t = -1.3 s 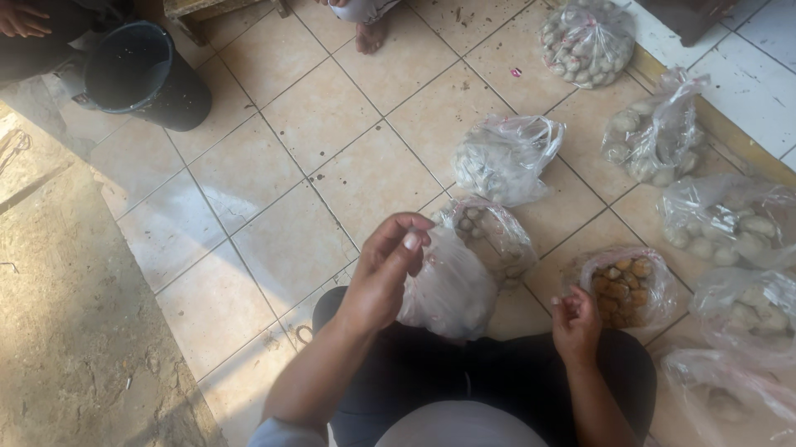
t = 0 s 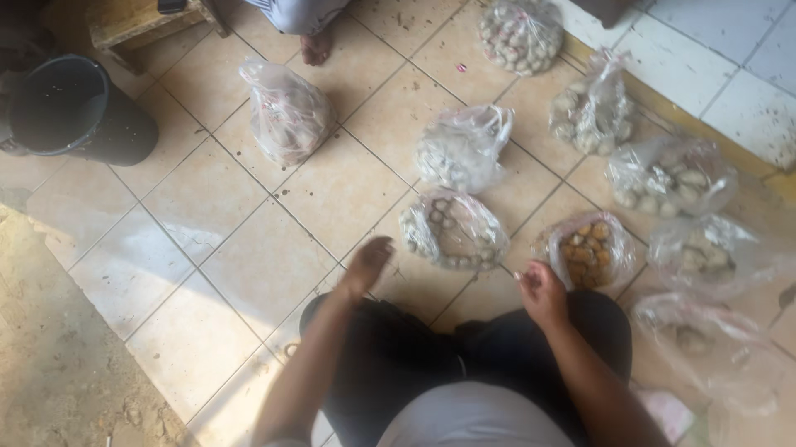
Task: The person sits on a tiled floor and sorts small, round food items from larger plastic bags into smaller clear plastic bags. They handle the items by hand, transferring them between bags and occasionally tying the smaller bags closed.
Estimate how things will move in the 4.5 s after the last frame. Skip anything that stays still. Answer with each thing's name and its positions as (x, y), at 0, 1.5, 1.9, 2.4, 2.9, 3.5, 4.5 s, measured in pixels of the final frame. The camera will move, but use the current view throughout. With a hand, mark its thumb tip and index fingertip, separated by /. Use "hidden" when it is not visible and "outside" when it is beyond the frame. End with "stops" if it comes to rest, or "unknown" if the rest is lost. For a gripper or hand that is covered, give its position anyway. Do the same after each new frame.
open plastic bag of small grey balls: (454, 231) (454, 231) (462, 277) (434, 261) (444, 252) (455, 273) (465, 277)
left hand: (391, 250)/(391, 244) (457, 350)/(447, 320) (438, 290)/(403, 270) (420, 284)/(401, 264) (419, 271)/(396, 249) (409, 258)/(414, 261) (437, 262)/(430, 247)
right hand: (515, 277)/(526, 265) (539, 295)/(543, 289) (493, 307)/(515, 290) (471, 274)/(470, 269) (481, 270)/(501, 248) (504, 263)/(502, 256) (470, 263)/(468, 249)

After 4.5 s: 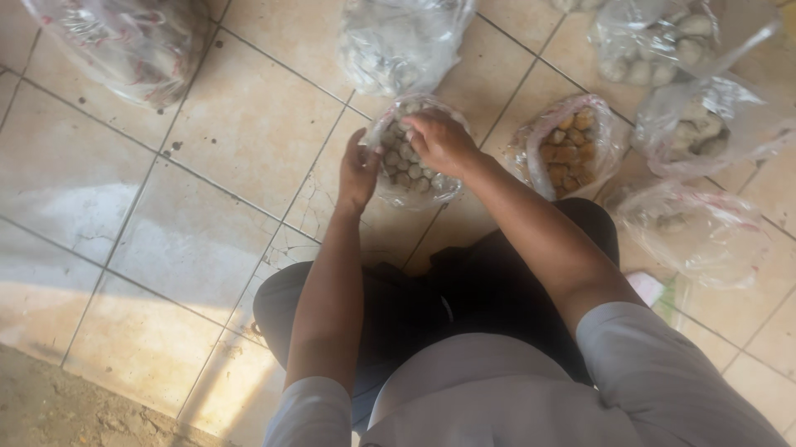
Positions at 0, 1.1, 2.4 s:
left hand: (377, 150)/(363, 133) (424, 266)/(417, 221) (751, 348)/(753, 306)
right hand: (416, 141)/(408, 123) (484, 219)/(483, 203) (525, 177)/(528, 166)

